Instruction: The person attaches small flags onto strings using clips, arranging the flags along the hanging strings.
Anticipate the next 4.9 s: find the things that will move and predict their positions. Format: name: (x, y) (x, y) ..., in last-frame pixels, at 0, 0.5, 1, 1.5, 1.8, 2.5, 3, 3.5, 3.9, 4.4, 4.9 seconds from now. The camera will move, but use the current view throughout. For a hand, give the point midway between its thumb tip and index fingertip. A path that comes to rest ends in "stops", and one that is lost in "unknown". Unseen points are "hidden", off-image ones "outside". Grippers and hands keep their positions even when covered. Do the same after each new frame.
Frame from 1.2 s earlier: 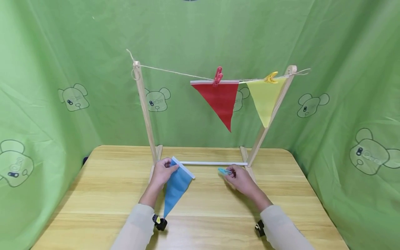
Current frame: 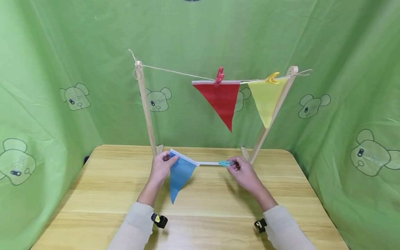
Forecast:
blue triangular flag: (180, 172) (181, 168) (182, 163) (182, 162) (183, 160) (183, 154) (181, 147) (181, 141) (180, 137) (180, 132) (182, 128)
light blue clothespin: (227, 163) (228, 161) (227, 155) (226, 152) (227, 150) (226, 144) (225, 140) (221, 134) (219, 128) (218, 123) (215, 115)
left hand: (187, 155) (187, 152) (187, 149) (186, 146) (186, 144) (184, 139) (182, 133) (182, 126) (180, 121) (180, 116) (180, 111)
right hand: (237, 164) (237, 162) (237, 156) (237, 153) (237, 151) (238, 145) (237, 141) (234, 136) (232, 130) (230, 124) (227, 116)

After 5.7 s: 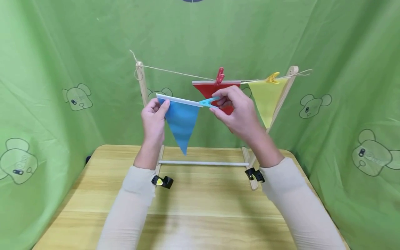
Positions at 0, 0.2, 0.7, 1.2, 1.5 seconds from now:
blue triangular flag: (181, 119) (181, 115) (179, 111) (178, 107) (176, 107)
light blue clothespin: (209, 103) (207, 97) (202, 86) (197, 76) (194, 72)
left hand: (178, 100) (178, 97) (175, 93) (173, 89) (174, 86)
right hand: (223, 104) (221, 99) (215, 87) (210, 78) (207, 74)

